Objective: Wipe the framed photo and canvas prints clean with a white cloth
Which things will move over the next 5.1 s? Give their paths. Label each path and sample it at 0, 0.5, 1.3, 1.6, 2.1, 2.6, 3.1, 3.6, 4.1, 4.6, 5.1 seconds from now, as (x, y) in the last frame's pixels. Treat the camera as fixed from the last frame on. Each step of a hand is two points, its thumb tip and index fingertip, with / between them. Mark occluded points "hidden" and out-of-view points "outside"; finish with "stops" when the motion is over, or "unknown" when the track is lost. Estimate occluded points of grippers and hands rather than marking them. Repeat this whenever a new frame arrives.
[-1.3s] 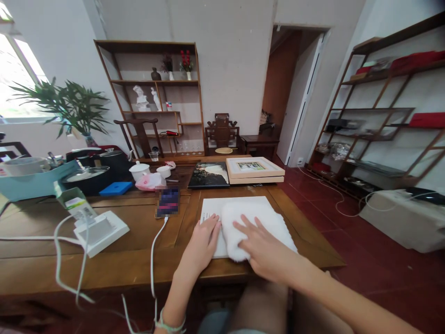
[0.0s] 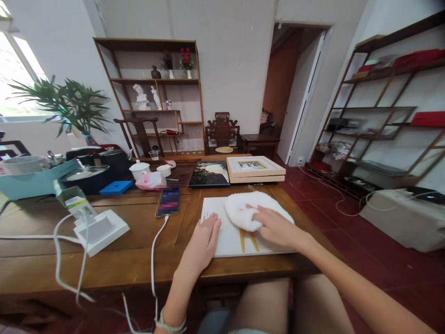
white fluffy cloth: (256, 211) (218, 199) (279, 223) (283, 231) (267, 198) (285, 235) (257, 204) (262, 229) (249, 206) (248, 229) (220, 198)
left hand: (220, 224)/(227, 220) (221, 223)/(228, 225) (220, 226)/(225, 222) (220, 226)/(225, 222) (220, 226)/(224, 221) (221, 226)/(225, 222) (220, 226)/(225, 221) (220, 227)/(226, 222) (219, 223)/(222, 211) (219, 222)/(223, 215) (220, 224)/(227, 222)
right hand: (264, 229)/(249, 228) (219, 212)/(210, 217) (289, 245)/(270, 245) (297, 256)/(279, 258) (267, 209)/(257, 211) (298, 263)/(276, 261) (252, 220)/(237, 216) (267, 259)/(246, 251) (242, 230)/(232, 227) (260, 257)/(241, 253) (219, 211)/(212, 214)

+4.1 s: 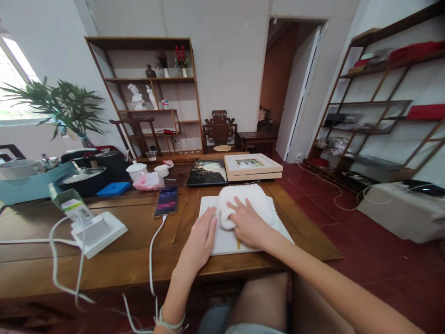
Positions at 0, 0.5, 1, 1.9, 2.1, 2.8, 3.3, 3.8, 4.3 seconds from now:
white fluffy cloth: (245, 204) (245, 226) (217, 197) (277, 217) (291, 241) (278, 205) (304, 210) (303, 211) (279, 203)
left hand: (216, 221)/(219, 210) (216, 220)/(220, 214) (217, 222)/(224, 220) (217, 223)/(222, 220) (216, 224)/(221, 219) (207, 221)/(204, 215) (205, 219)/(203, 215) (200, 213)/(199, 209) (197, 212)/(192, 199)
right hand: (240, 227)/(229, 225) (257, 253)/(238, 251) (216, 210)/(209, 213) (287, 241)/(269, 240) (305, 274)/(283, 276) (276, 218)/(261, 211) (296, 218)/(285, 215) (295, 224)/(283, 223) (287, 233)/(269, 225)

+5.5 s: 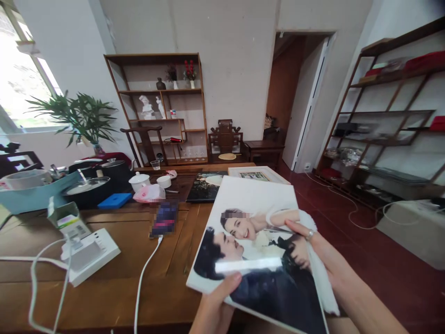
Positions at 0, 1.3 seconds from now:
white couple portrait print with yellow stand: (256, 249) (203, 182)
left hand: (235, 259)/(234, 241) (200, 188)/(200, 183)

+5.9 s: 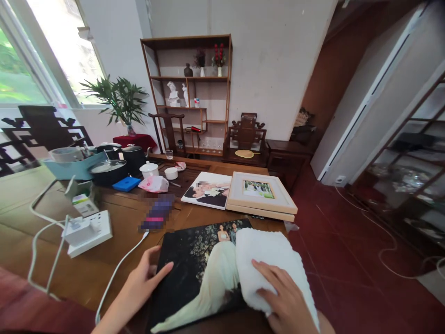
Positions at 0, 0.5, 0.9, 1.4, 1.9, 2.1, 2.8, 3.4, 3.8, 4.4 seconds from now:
white fluffy cloth: (273, 269) (273, 267) (273, 265) (273, 263) (273, 258) (273, 261) (271, 262) (276, 268) (276, 266) (274, 269)
dark wedding photo print: (209, 272) (213, 259) (217, 248) (218, 262) (220, 256) (220, 258) (219, 261) (224, 260) stops

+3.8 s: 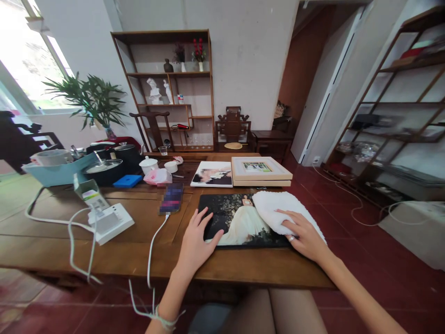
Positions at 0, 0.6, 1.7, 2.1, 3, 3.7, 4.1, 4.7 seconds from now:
white fluffy cloth: (285, 213) (284, 216) (288, 214) (295, 223) (265, 205) (265, 204) (266, 205) (258, 208)
dark wedding photo print: (242, 220) (240, 222) (239, 226) (237, 230) stops
left hand: (218, 231)/(213, 215) (218, 238)/(216, 220) (205, 230)/(209, 220) (202, 232)/(206, 216) (202, 229)/(204, 216) (197, 226)/(203, 215) stops
right hand: (292, 234)/(278, 230) (292, 238)/(279, 234) (292, 234)/(280, 227) (294, 242)/(279, 230) (275, 221)/(265, 215) (266, 217)/(258, 212) (266, 221)/(253, 213) (259, 224)/(251, 220)

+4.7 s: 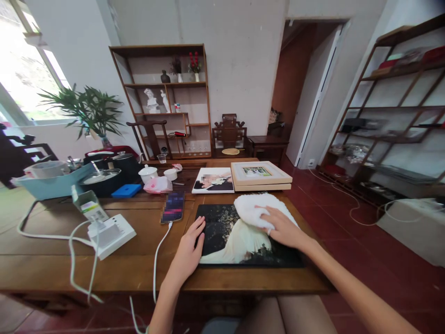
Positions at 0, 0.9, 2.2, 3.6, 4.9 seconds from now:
white fluffy cloth: (263, 212) (263, 207) (267, 211) (244, 214) (255, 207)
right hand: (265, 228)/(256, 224) (255, 224)/(250, 220) (261, 224)/(255, 220) (239, 234)/(233, 226) (247, 217)/(242, 211)

